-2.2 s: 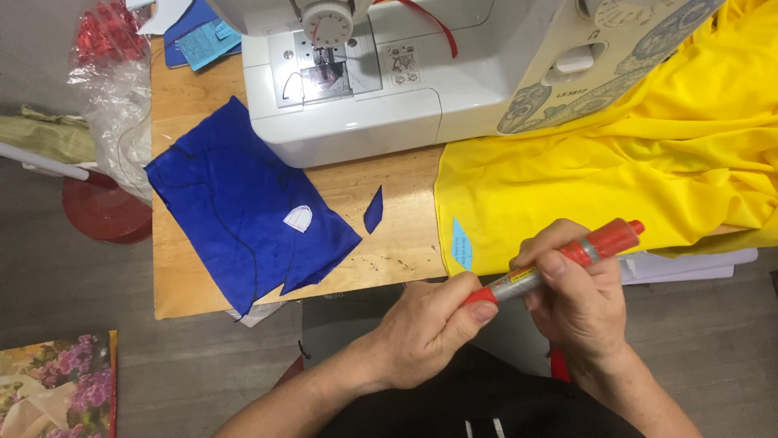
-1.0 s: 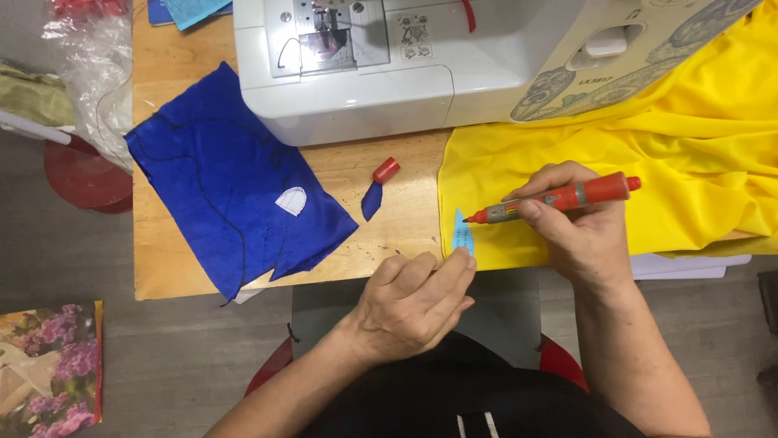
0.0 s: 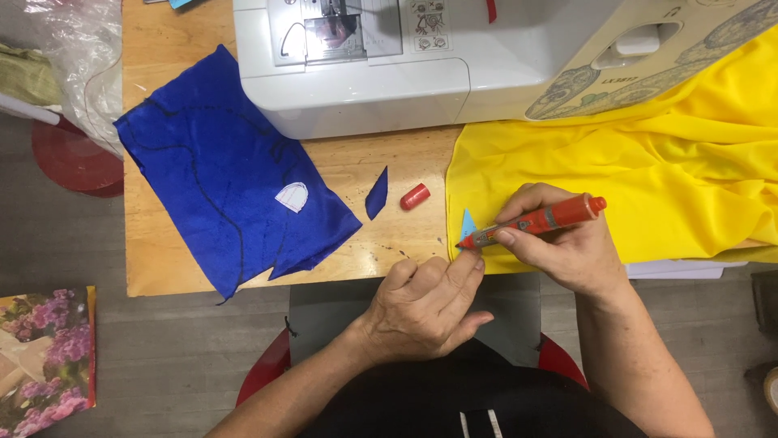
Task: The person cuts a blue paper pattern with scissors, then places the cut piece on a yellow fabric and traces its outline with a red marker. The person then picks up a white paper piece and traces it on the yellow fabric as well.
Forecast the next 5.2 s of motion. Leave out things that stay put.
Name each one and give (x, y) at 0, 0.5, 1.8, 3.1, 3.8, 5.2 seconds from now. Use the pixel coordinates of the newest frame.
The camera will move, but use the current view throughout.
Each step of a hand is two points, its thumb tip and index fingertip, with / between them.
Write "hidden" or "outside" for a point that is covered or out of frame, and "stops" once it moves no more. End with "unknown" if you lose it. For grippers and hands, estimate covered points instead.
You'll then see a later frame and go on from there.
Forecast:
red marker: (532, 224) (540, 214) (544, 201) (542, 204) (547, 203) (586, 218)
light blue paper pattern: (468, 227) (469, 231) (471, 232) (474, 235) (475, 233) (484, 242)
left hand: (492, 310)/(479, 263) (494, 309)/(478, 264) (501, 309)/(481, 267) (524, 316)/(473, 277) (521, 314)/(471, 278) (483, 264)/(475, 246)
right hand: (498, 233)/(502, 222) (503, 223)/(510, 215) (509, 201)/(516, 195) (508, 205)/(514, 195) (513, 202)/(519, 195) (553, 211)/(560, 205)

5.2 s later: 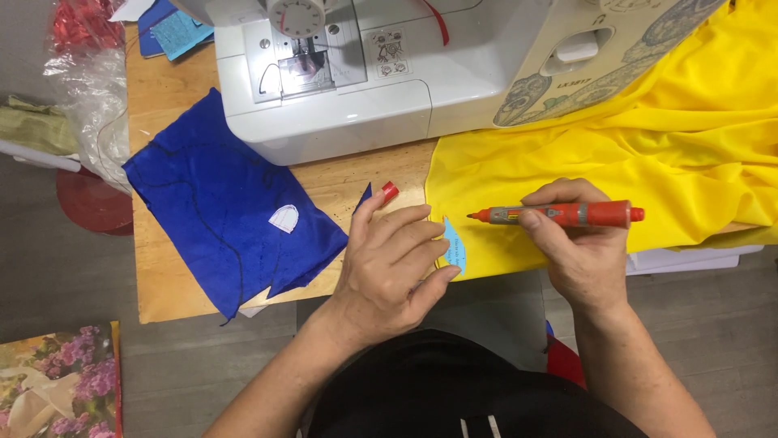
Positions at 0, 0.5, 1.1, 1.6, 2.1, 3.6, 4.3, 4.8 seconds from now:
red marker: (556, 215) (524, 219) (523, 222) (527, 225) (535, 233) (538, 266) (526, 273) (520, 274)
left hand: (456, 267)/(447, 250) (465, 288)/(448, 243) (464, 285)/(446, 244) (462, 285)/(445, 244) (461, 281)/(447, 244) (459, 257)/(449, 250) (450, 248)/(447, 246) (450, 246)/(446, 246)
right hand: (524, 211)/(530, 205) (488, 224)/(496, 210) (488, 226)/(496, 214) (491, 230)/(497, 218) (498, 234)/(502, 228) (499, 268)/(502, 259) (488, 274)/(494, 260) (482, 276)/(487, 262)

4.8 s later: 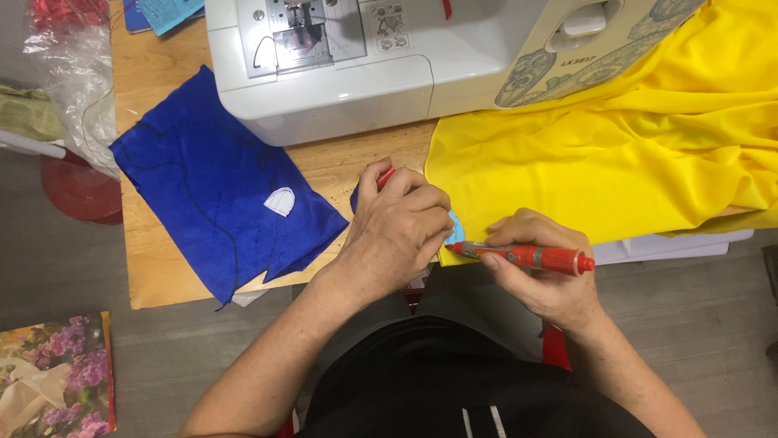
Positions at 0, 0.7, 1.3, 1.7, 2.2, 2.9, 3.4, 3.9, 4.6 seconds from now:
red marker: (521, 255) (536, 260) (531, 259) (536, 260) (541, 261) (556, 238) (549, 249) (542, 254) (538, 255)
right hand: (484, 258)/(489, 244) (499, 264)/(504, 251) (491, 262)/(497, 251) (496, 264)/(501, 254) (497, 263)/(502, 256) (520, 235)/(524, 229) (510, 243)/(520, 239) (504, 251)/(512, 244) (497, 253)/(506, 247)

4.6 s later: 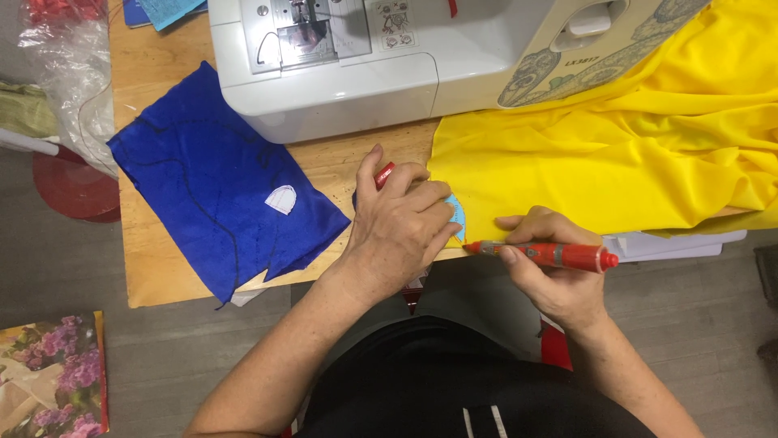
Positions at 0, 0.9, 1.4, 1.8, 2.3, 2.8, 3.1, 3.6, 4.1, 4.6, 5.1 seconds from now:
red marker: (541, 253) (545, 249) (531, 240) (520, 239) (539, 236) (591, 227) (529, 214) (507, 217) (505, 219) (573, 210) (591, 223)
light blue paper pattern: (457, 217) (457, 218) (456, 215) (455, 212) (455, 217) (461, 233) stops
left hand: (461, 221)/(440, 220) (459, 219)/(440, 220) (438, 212)/(439, 220) (439, 212)/(443, 216) (438, 210)/(442, 215) (457, 240)/(442, 237) (458, 256)/(450, 233) (484, 305)/(462, 276) (496, 307)/(477, 269) (458, 250)/(449, 231) (461, 246)/(450, 214)
right hand: (500, 251)/(508, 245) (506, 245)/(515, 241) (491, 239)/(501, 229) (479, 239)/(487, 226) (502, 233)/(511, 224) (560, 241)/(562, 211) (509, 234)/(493, 222) (496, 244)/(470, 228) (492, 241)/(472, 231) (537, 231)/(552, 212) (549, 240)/(568, 219)

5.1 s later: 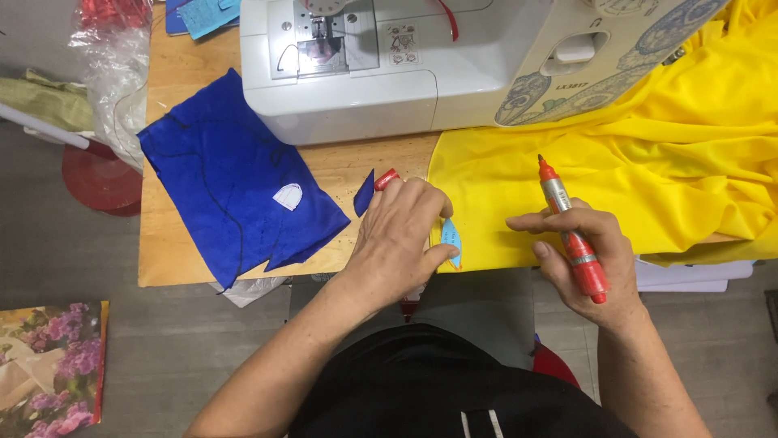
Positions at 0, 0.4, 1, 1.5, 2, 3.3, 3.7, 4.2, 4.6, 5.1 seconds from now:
red marker: (573, 231) (563, 237) (544, 233) (533, 217) (539, 227) (596, 222) (585, 210) (604, 222) (579, 230) (560, 222)
light blue paper pattern: (451, 241) (452, 240) (462, 254) (178, 38) outside hidden hidden hidden hidden hidden
small white paper piece: (288, 196) (288, 196) (288, 196) (288, 196) (288, 196) (413, 242) (476, 234) (486, 236) (504, 241) (495, 235)
left hand: (453, 250)/(443, 217) (449, 256)/(451, 207) (454, 248)/(467, 221) (183, 42)/(174, 29) outside (411, 242)/(399, 238) (478, 237)/(470, 228) (489, 235)/(483, 225) (500, 244)/(500, 236) (462, 236)/(469, 226)
right hand: (533, 246)/(550, 226) (526, 249)/(537, 228) (510, 248)/(505, 226) (499, 238)/(505, 220) (502, 248)/(511, 221) (553, 238)/(564, 219) (551, 226)/(560, 200) (559, 233)/(576, 213) (517, 248)/(565, 216) (506, 236)/(540, 208)

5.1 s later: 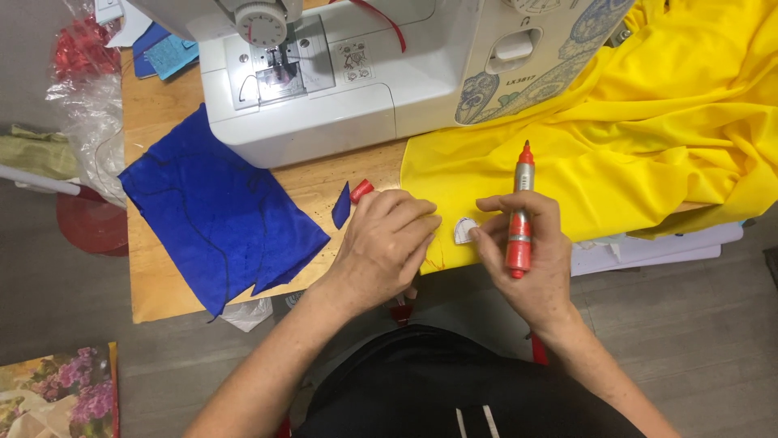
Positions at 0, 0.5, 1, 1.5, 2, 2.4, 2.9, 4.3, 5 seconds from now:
red marker: (521, 211) (506, 210) (519, 206) (510, 214) (523, 204) (539, 196) (517, 215) (509, 214) (518, 212)
left hand: (433, 235)/(439, 225) (428, 245)/(435, 234) (438, 240)/(445, 217) (416, 250)/(424, 232) (436, 242)/(445, 221) (444, 251)/(443, 211) (440, 254)/(439, 217) (436, 261)/(437, 252) (436, 263)/(433, 254)
right hand: (474, 229)/(500, 199) (465, 235)/(488, 200) (466, 228)/(498, 194) (464, 240)/(488, 202) (469, 229)/(501, 195) (480, 217)/(521, 183) (463, 239)/(496, 206) (464, 244)/(487, 206) (473, 246)/(495, 205)

